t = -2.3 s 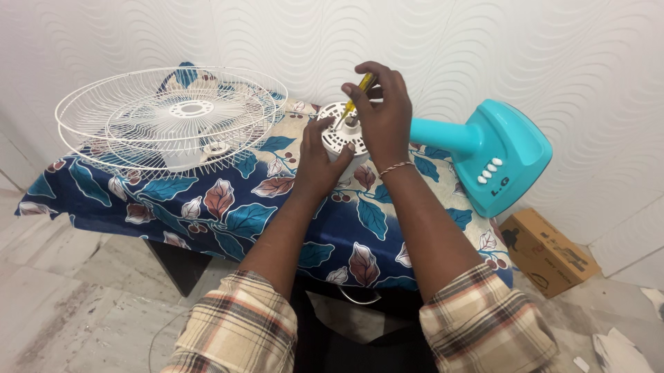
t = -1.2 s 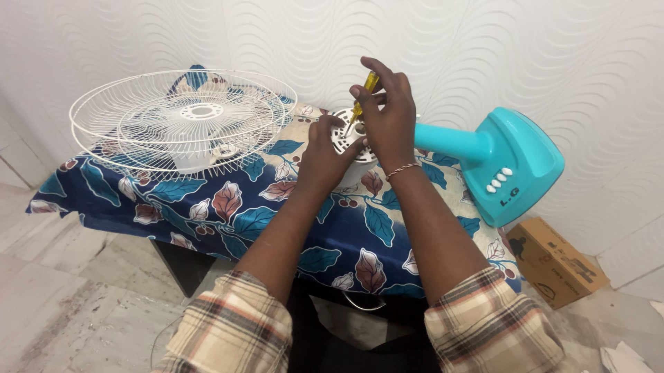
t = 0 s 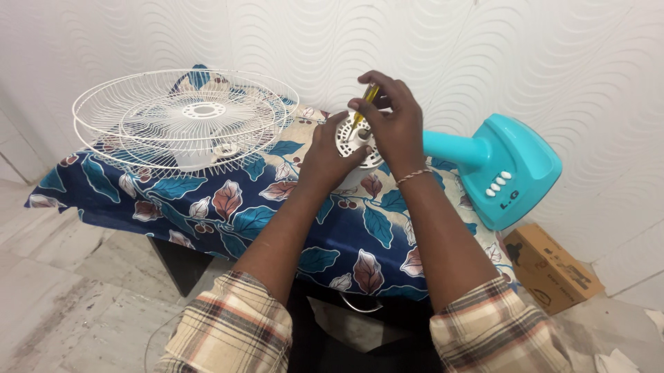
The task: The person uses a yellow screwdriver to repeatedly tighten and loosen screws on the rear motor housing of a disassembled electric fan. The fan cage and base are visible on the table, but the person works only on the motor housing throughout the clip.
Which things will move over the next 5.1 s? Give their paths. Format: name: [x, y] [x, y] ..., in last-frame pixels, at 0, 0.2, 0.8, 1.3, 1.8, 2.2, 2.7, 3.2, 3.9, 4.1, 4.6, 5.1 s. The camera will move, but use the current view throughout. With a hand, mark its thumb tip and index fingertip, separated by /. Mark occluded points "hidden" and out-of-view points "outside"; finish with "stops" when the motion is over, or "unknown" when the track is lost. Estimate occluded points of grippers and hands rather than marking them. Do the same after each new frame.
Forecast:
right hand: [351, 102]/[360, 79] [356, 102]/[357, 72] [357, 105]/[347, 81] [347, 103]/[346, 74] [363, 102]/[357, 79] [352, 115]/[354, 107] [362, 118]/[396, 72] [368, 109]/[383, 85] [358, 103]/[363, 80] [361, 100]/[364, 80] [366, 101]/[362, 81] [362, 102]/[354, 74]

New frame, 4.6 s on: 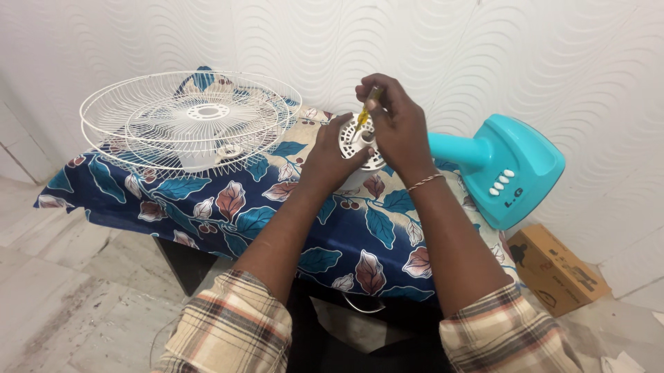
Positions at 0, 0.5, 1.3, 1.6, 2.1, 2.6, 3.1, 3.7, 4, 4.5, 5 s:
yellow screwdriver: [365, 113] [363, 113] [368, 115] [368, 112] [370, 110] [367, 103] [369, 114] [374, 113] [368, 105] [357, 89] [351, 105]
left hand: [371, 154]/[346, 114] [371, 155]/[347, 115] [370, 154]/[345, 114] [369, 155]/[347, 116] [369, 130]/[363, 101] [363, 133]/[361, 127] [344, 112]/[349, 107] [362, 120]/[353, 113] [387, 128]/[398, 94] [364, 77]/[363, 54] [360, 90]/[360, 70]
right hand: [368, 101]/[364, 81] [364, 101]/[356, 74] [375, 103]/[378, 71] [375, 106]/[365, 83] [365, 107]/[368, 82] [356, 126]/[394, 90] [374, 122]/[372, 133] [373, 116]/[369, 109] [363, 132]/[369, 123] [332, 142]/[367, 105] [332, 145]/[368, 107]

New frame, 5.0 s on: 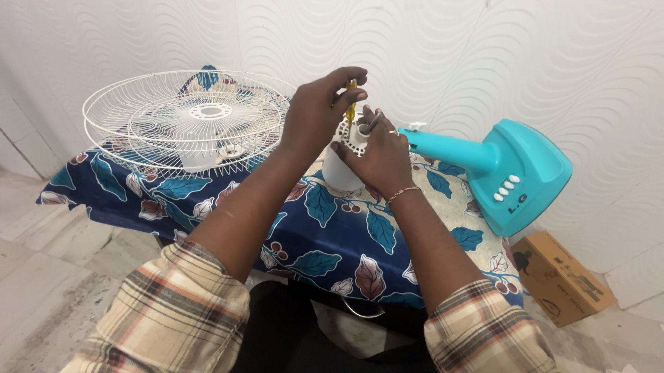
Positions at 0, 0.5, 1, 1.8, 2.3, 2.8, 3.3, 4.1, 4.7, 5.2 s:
yellow screwdriver: [352, 107] [350, 106] [352, 105] [360, 101] [354, 103] [357, 95] [352, 104] [359, 98] [365, 93] hidden
left hand: [361, 93]/[361, 73] [359, 92]/[360, 70] [360, 90]/[363, 69] [366, 84]/[379, 68] [374, 94]/[357, 73] [371, 86]/[384, 73] [359, 93]/[373, 78] [355, 85]/[368, 56] [379, 96]/[372, 71] [375, 93]/[385, 75]

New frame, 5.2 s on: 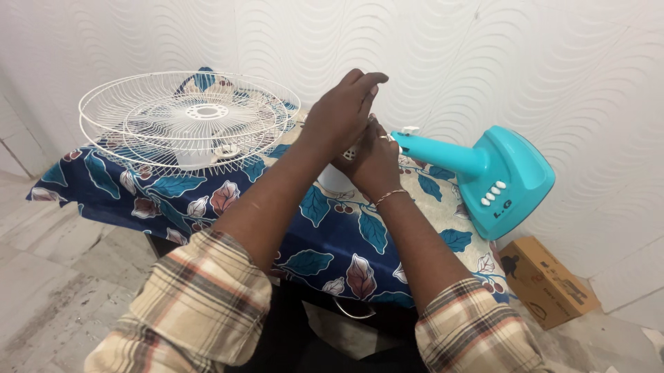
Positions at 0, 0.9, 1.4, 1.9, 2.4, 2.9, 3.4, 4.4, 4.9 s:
yellow screwdriver: hidden hidden [359, 109] [370, 104] [348, 103] [351, 100] [343, 101] [350, 103] [340, 103]
left hand: [370, 96]/[380, 79] [363, 83]/[366, 70] [363, 97]/[377, 77] [378, 111]/[381, 83] [363, 102]/[352, 77] [366, 102]/[352, 80] [342, 129]/[346, 121] [354, 153]/[330, 118] [355, 155]/[331, 119]
right hand: [325, 153]/[363, 115] [325, 151]/[365, 115] [325, 154]/[365, 119] [321, 155]/[362, 125] [324, 155]/[360, 120] [322, 153]/[362, 118] [341, 148]/[363, 103] [352, 87]/[353, 62] [340, 102]/[333, 69]

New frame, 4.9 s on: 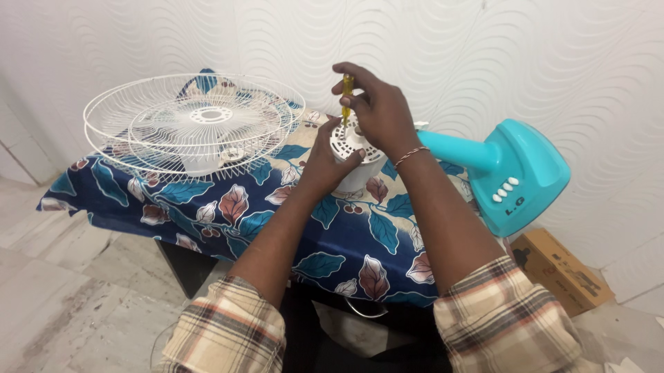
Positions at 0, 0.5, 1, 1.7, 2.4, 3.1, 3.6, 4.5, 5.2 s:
yellow screwdriver: [347, 104] [348, 105] [352, 106] [352, 109] [362, 110] [368, 111] [357, 108] [363, 110] [356, 115]
right hand: [346, 103]/[338, 69] [331, 104]/[332, 80] [350, 98]/[341, 69] [349, 102]/[342, 65] [355, 104]/[359, 72] [356, 102]/[370, 91] [346, 106]/[354, 73] [355, 103]/[364, 86] [366, 109]/[353, 88]

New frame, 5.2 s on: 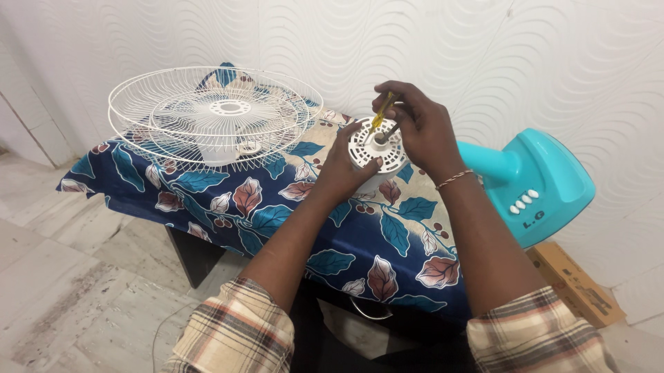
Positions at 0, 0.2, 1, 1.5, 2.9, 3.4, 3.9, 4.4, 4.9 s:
yellow screwdriver: [380, 116] [384, 115] [383, 112] [385, 120] [400, 208] [387, 214] [366, 213] [380, 200] [414, 206]
left hand: [380, 163]/[359, 124] [380, 163]/[359, 124] [381, 164]/[359, 124] [382, 164]/[360, 124] [403, 205]/[375, 149] [392, 193]/[375, 148] [386, 186]/[373, 148] [394, 194]/[373, 147] [407, 207]/[376, 148]
right hand: [391, 111]/[379, 89] [389, 108]/[385, 87] [384, 106]/[383, 71] [373, 114]/[387, 108] [386, 210]/[398, 201] [362, 216]/[379, 199] [339, 208]/[359, 208] [393, 197]/[373, 198] [418, 204]/[399, 208]

